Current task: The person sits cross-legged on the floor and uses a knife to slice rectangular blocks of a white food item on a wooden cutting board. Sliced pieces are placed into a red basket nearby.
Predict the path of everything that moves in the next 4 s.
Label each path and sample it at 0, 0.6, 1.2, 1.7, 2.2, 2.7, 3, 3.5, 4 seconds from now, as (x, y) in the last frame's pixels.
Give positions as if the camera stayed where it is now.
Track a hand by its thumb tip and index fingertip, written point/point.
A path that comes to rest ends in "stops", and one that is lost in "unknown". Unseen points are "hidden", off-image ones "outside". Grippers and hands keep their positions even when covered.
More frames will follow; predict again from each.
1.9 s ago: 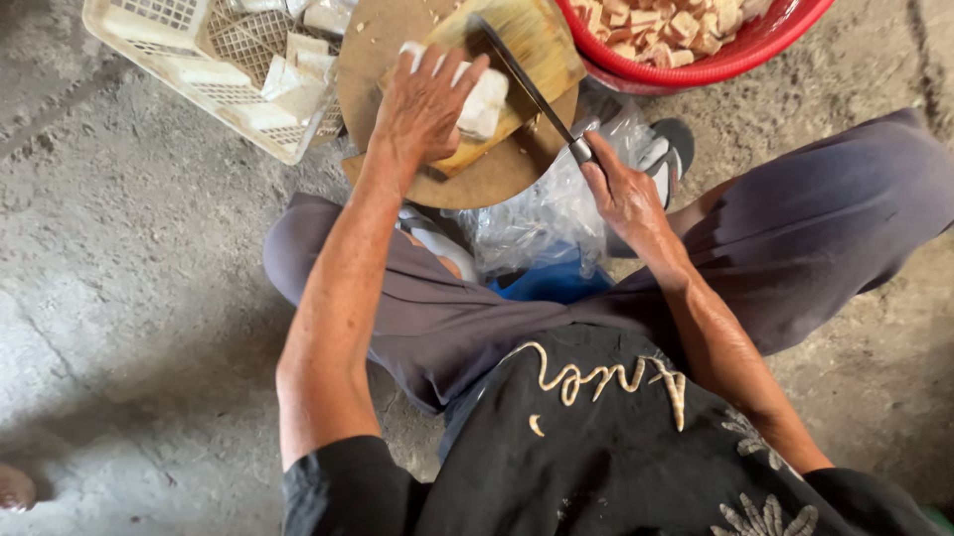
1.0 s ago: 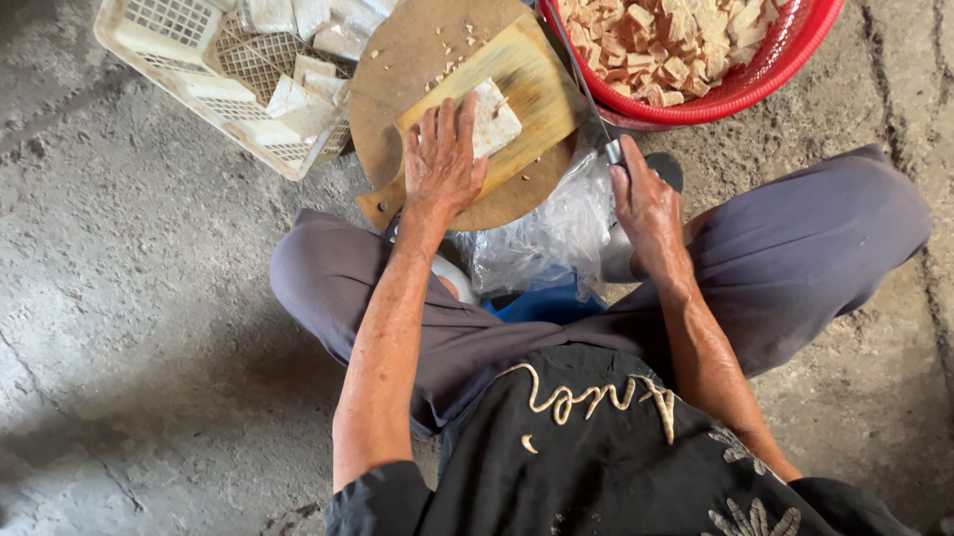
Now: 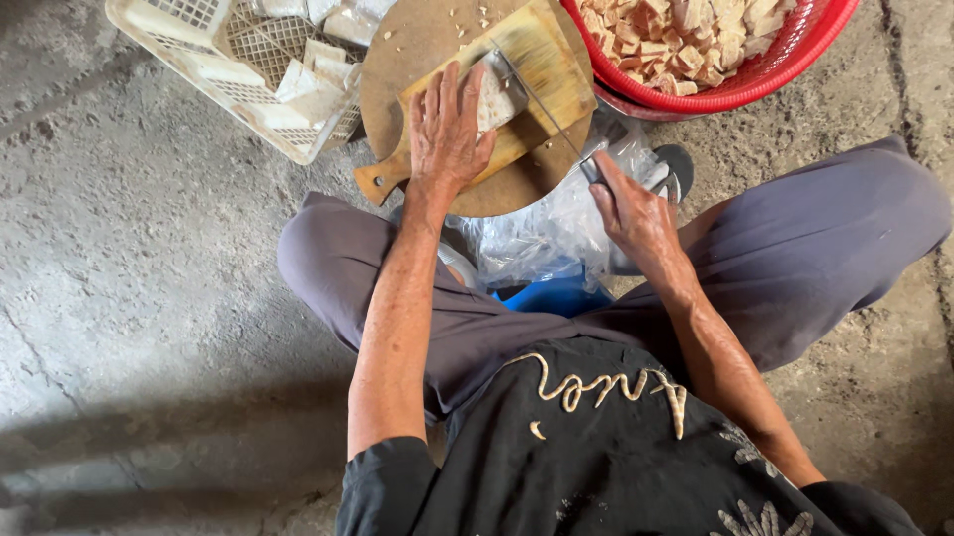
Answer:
knife with dark handle: (553, 121) (545, 139) (547, 133) (514, 103) (541, 137) (542, 130) (537, 137) (544, 131) (517, 107)
white rectangular food block: (477, 101) (457, 101) stops
left hand: (489, 135)/(474, 66) (477, 120)/(474, 63) (480, 117)/(474, 63) (479, 120)/(472, 65) (471, 116)/(469, 66) (481, 119)/(469, 66) (472, 113)/(468, 68) (481, 119)/(468, 67) (484, 116)/(467, 66)
right hand: (596, 187)/(598, 152) (592, 217)/(596, 178) (587, 199)/(592, 161) (555, 168)/(556, 128) (588, 207)/(589, 167) (585, 195)/(588, 158) (586, 206)/(590, 165) (589, 200)/(592, 160) (558, 167)/(558, 128)

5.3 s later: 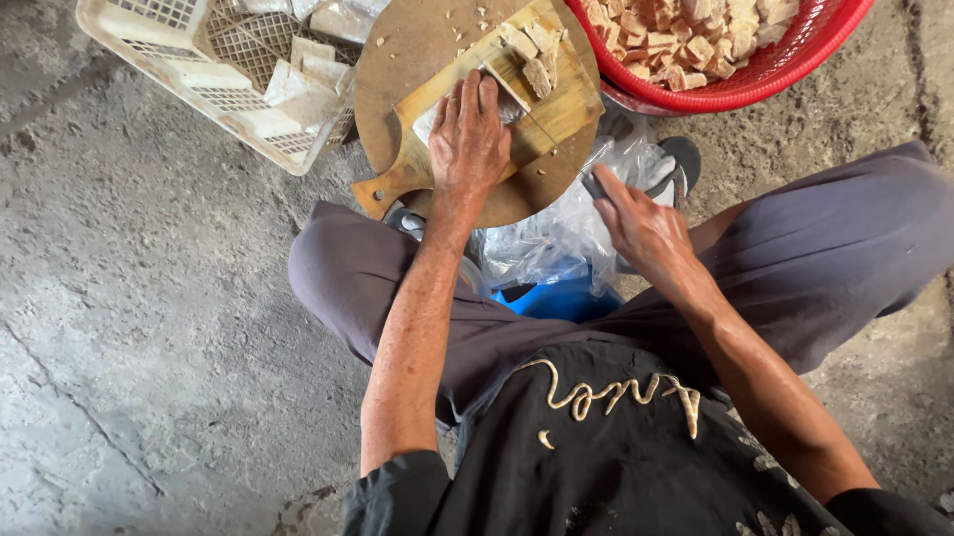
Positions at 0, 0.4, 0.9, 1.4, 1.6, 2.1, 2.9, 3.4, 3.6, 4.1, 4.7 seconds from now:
knife with dark handle: (549, 137) (546, 125) (558, 103) (542, 128) (537, 119) (556, 126) (544, 123) (532, 117) (512, 95) (549, 137) (571, 108)
bunch of pale food slices: hidden hidden hidden hidden hidden (535, 67) (535, 67) (535, 67) (535, 67) (535, 67) (551, 56)
right hand: (598, 205)/(599, 164) (596, 183)/(596, 150) (597, 190)/(613, 145) (592, 201)/(597, 158) (584, 191)/(587, 147) (597, 192)/(603, 149) (588, 185)/(589, 143) (582, 185)/(583, 142) (567, 165)/(566, 123) (598, 202)/(598, 159) (617, 184)/(619, 143)

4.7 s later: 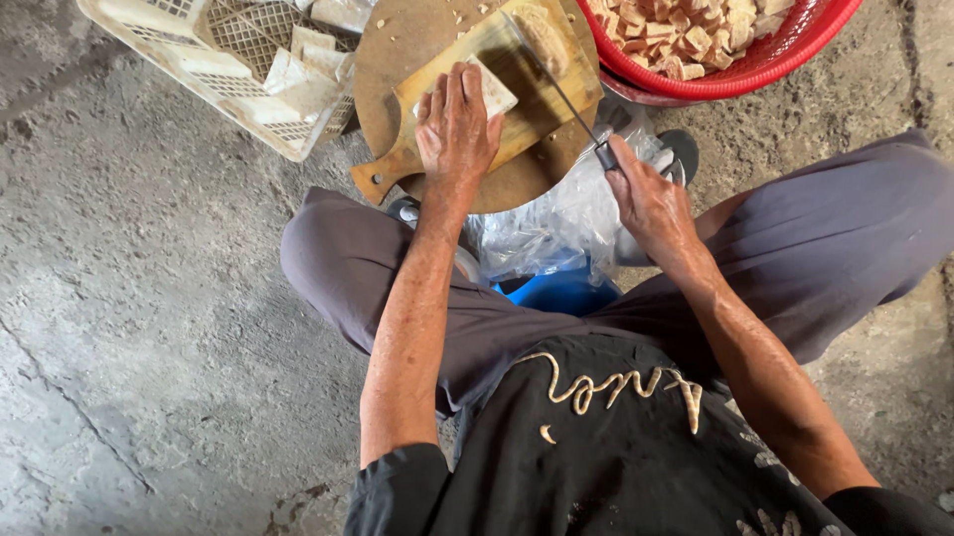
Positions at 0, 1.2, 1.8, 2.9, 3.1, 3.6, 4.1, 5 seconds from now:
knife with dark handle: (565, 98) (515, 106) (541, 132) (505, 101) (513, 110) (526, 124) (542, 120) (546, 123)
right hand: (610, 175)/(613, 134) (564, 167)/(563, 124) (595, 195)/(594, 153) (559, 168)/(556, 126) (568, 175)/(566, 131) (577, 189)/(577, 149) (592, 183)/(591, 145) (596, 190)/(595, 155)

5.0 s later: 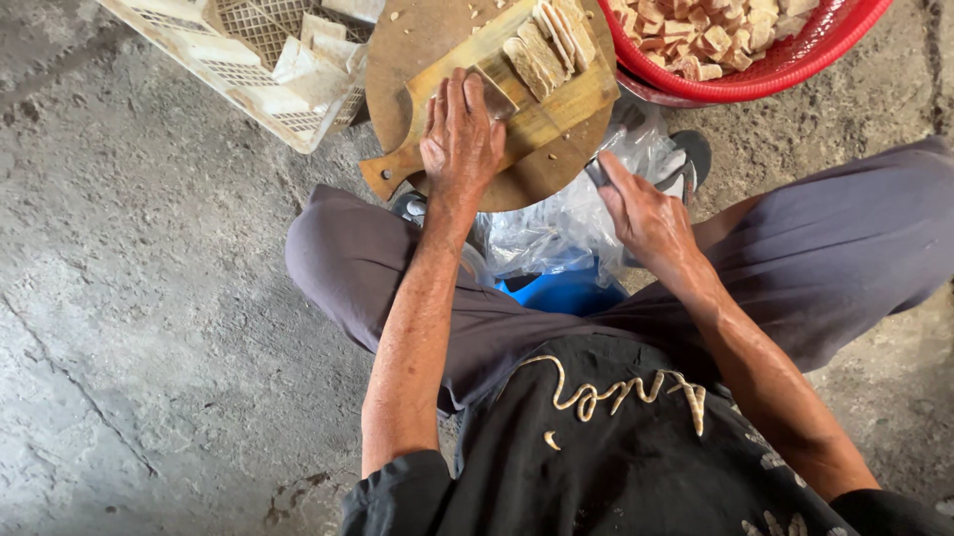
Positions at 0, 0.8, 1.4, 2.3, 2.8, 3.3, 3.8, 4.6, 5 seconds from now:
knife with dark handle: (556, 125) (658, 51) (557, 99) (556, 119) (571, 121) (528, 92) (562, 128) (601, 87) (590, 100)
white rectangular food block: (475, 101) (478, 107) (496, 98) (490, 99) (497, 97) (487, 101) (495, 96) (496, 98) (502, 88)
bunch of pale food slices: hidden hidden hidden hidden hidden (542, 58) (542, 58) (589, 39) (600, 28)
left hand: (499, 125)/(472, 76) (507, 135)/(476, 76) (516, 126)/(492, 57) (508, 126)/(493, 69) (514, 126)/(492, 67) (514, 123)/(490, 67) (508, 125)/(492, 73) (518, 125)/(492, 68) (510, 128)/(493, 63)
right hand: (604, 194)/(605, 159) (670, 127)/(689, 88) (597, 172)/(608, 132) (604, 195)/(608, 149) (609, 185)/(618, 142) (578, 165)/(580, 118) (611, 197)/(615, 154) (634, 165)/(652, 119) (624, 171)/(639, 130)

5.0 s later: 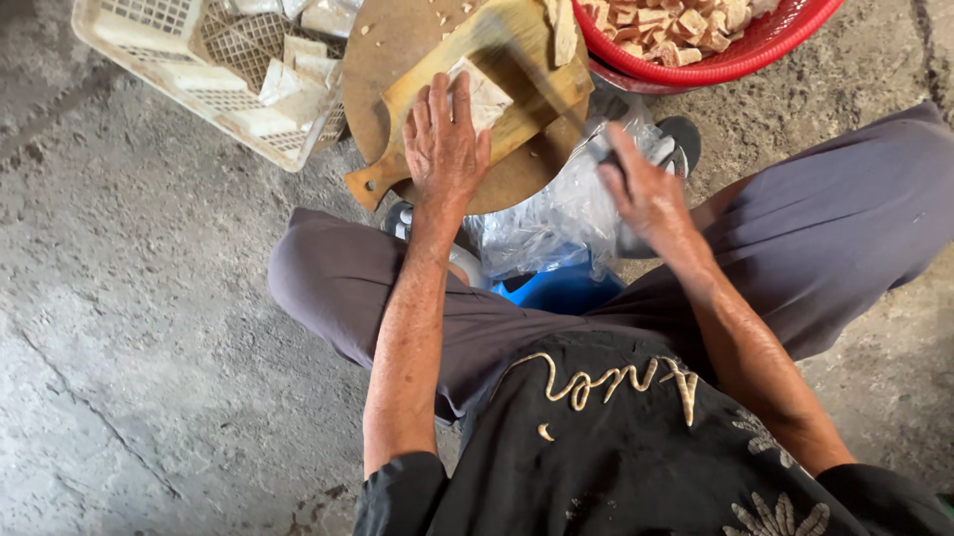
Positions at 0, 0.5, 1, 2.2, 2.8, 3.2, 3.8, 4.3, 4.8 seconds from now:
knife with dark handle: (560, 101) (533, 128) (518, 120) (537, 128) (496, 103) (539, 131) (531, 128) (499, 112) (535, 141)
white rectangular food block: (473, 97) (470, 104) (468, 107) stops
left hand: (485, 135)/(460, 73) (483, 136)/(460, 86) (484, 135)/(461, 83) (487, 134)/(460, 83) (487, 134)/(459, 84) (488, 134)/(459, 86) (487, 135)/(459, 87) stops
right hand: (600, 168)/(611, 126) (584, 201)/(589, 153) (574, 189)/(573, 144) (585, 187)/(585, 147) (552, 166)/(548, 122) (596, 188)/(595, 149) (581, 187)/(581, 146) (554, 173)/(551, 131) (592, 200)/(588, 161)

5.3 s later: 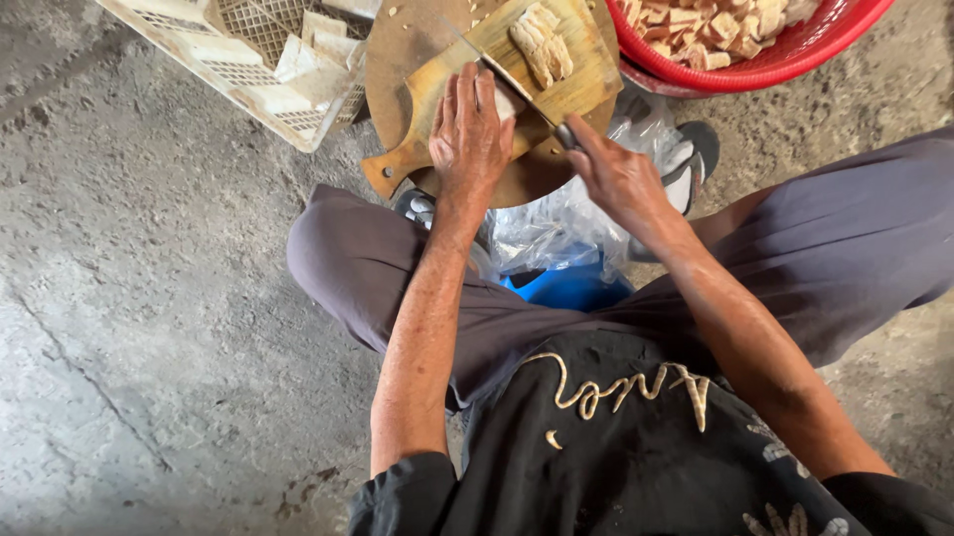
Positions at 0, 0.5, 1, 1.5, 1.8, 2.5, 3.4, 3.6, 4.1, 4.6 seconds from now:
knife with dark handle: (520, 92) (557, 124) (559, 132) (550, 115) (563, 141) (558, 128) (560, 135) (545, 125) (561, 108) (510, 96)
right hand: (571, 154)/(571, 113) (608, 186)/(608, 146) (616, 208)/(618, 164) (600, 181)/(604, 139) (619, 211)/(620, 165) (612, 186)/(613, 145) (621, 197)/(619, 158) (602, 189)/(601, 148) (615, 171)/(611, 137) (567, 158)/(565, 115)

